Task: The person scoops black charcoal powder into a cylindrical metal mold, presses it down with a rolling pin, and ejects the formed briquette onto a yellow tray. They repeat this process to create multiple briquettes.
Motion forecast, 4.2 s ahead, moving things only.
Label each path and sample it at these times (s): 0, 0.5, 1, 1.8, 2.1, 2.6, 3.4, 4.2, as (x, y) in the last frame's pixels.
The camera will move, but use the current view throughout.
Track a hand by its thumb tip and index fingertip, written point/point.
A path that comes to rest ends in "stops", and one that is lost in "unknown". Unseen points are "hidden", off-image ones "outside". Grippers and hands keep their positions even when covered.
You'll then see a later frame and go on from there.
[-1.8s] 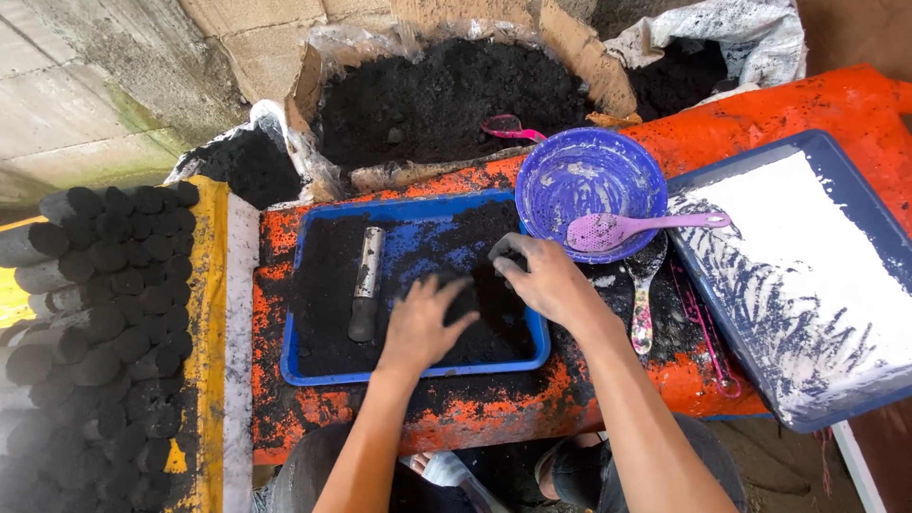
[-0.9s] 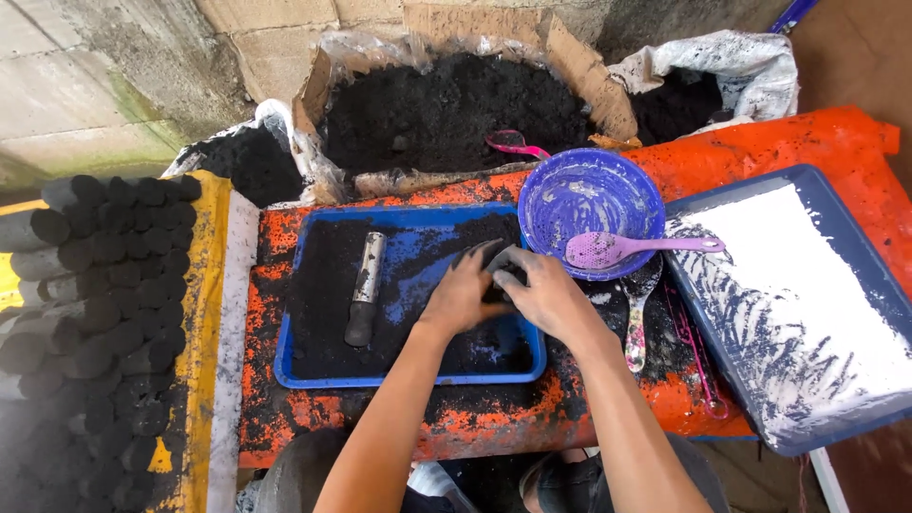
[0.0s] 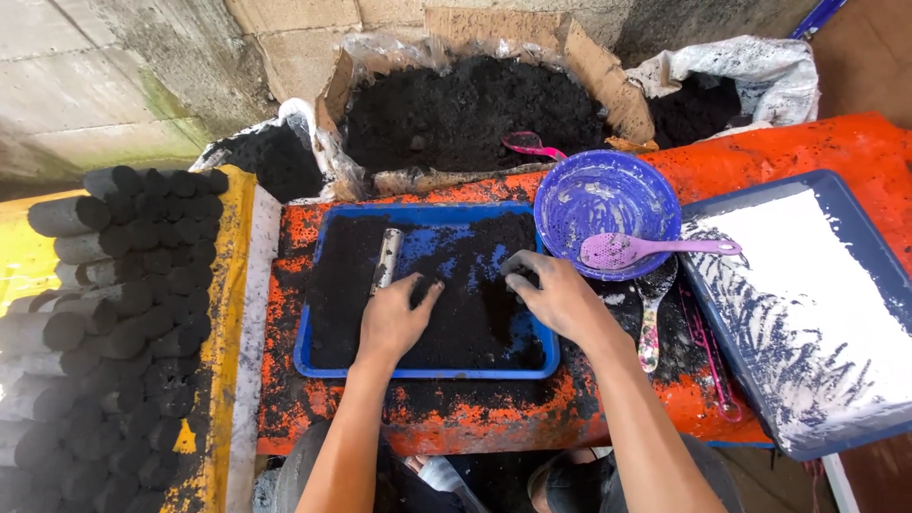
left hand: (437, 290)/(426, 283) (523, 305)/(496, 236) (486, 277)/(487, 270) (495, 345)/(463, 278) (531, 315)/(525, 248) (498, 284)/(495, 281) (448, 281)/(447, 292) (524, 307)/(510, 247)
right hand: (510, 285)/(507, 274) (508, 276)/(503, 267) (506, 282)/(503, 264) (508, 287)/(507, 268) (515, 281)/(512, 261) (513, 280)/(511, 261) (517, 288)/(512, 270) (509, 283)/(508, 255)

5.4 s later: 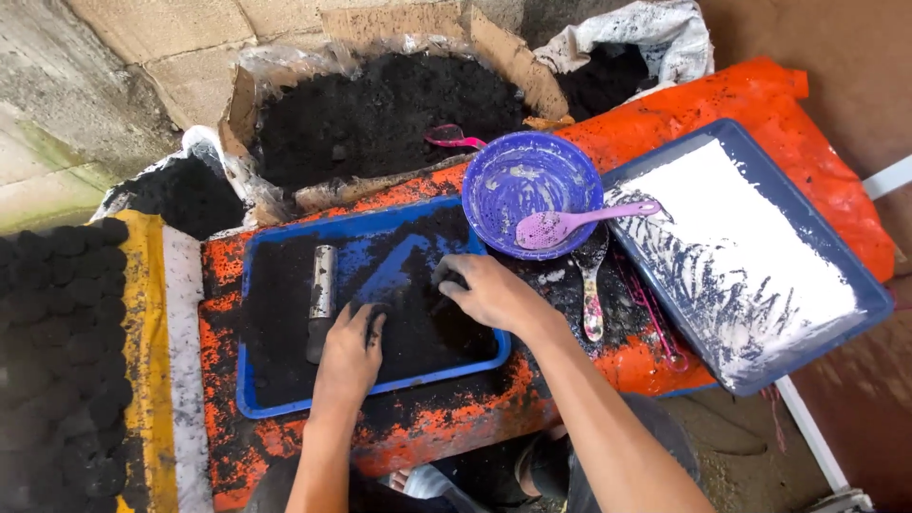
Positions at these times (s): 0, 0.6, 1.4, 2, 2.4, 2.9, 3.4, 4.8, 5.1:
left hand: (384, 318)/(381, 309) (449, 365)/(421, 287) (465, 305)/(453, 287) (390, 296)/(396, 317) (405, 303)/(401, 317) (399, 303)/(400, 302) (393, 296)/(396, 301) (430, 278)/(424, 272) (397, 284)/(386, 278)
right hand: (440, 293)/(439, 271) (438, 285)/(439, 269) (445, 284)/(440, 265) (450, 288)/(452, 264) (443, 291)/(445, 265) (450, 290)/(452, 264) (449, 291)/(450, 265) (445, 265)/(436, 264) (438, 272)/(431, 265)

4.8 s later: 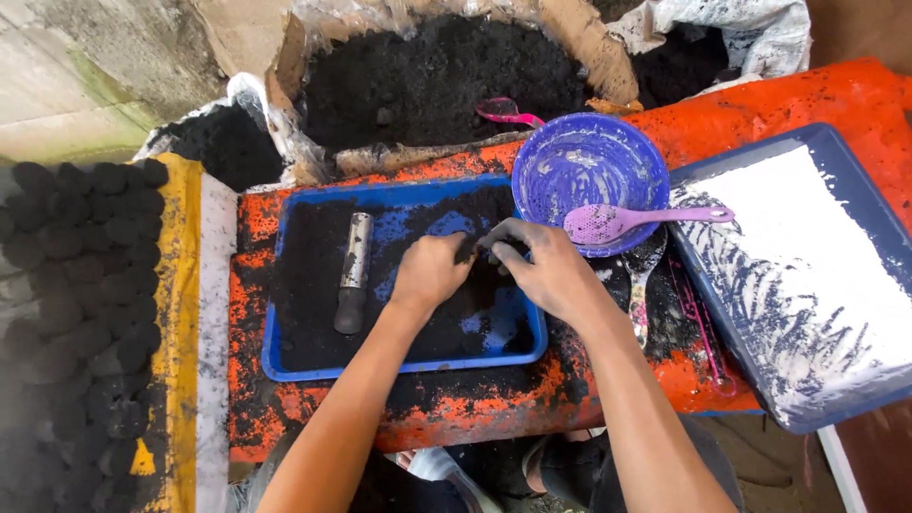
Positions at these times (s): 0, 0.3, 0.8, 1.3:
left hand: (471, 259)/(466, 252) (440, 263)/(426, 254) (430, 269)/(428, 258) (430, 263)/(419, 258)

